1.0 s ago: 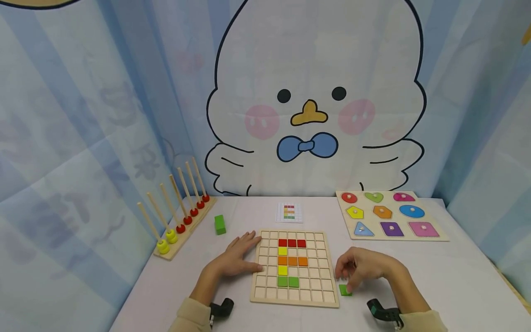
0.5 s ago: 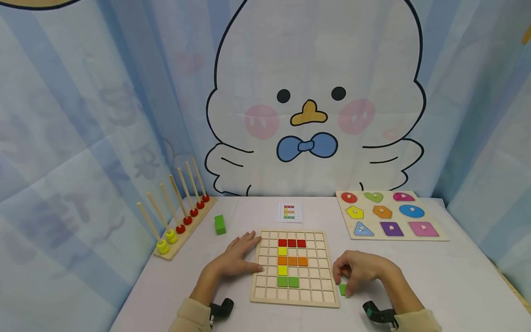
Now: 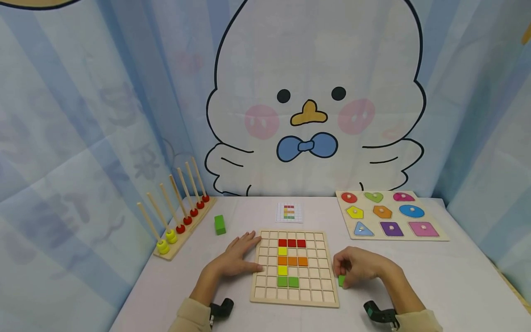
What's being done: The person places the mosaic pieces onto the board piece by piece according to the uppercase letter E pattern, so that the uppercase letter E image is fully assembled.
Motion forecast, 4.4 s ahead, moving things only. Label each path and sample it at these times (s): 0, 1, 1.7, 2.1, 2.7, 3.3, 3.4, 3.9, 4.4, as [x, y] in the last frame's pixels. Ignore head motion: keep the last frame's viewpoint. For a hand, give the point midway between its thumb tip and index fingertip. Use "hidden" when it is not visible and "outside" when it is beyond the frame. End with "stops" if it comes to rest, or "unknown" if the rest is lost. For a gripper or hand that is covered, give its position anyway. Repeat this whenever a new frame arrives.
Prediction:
green square mosaic tile: [342, 280] [336, 266] [322, 252] [313, 256] [307, 267] [306, 278] [306, 280] stops
right hand: [340, 279] [333, 258] [323, 250] [315, 256] [308, 266] [307, 277] [307, 279] stops

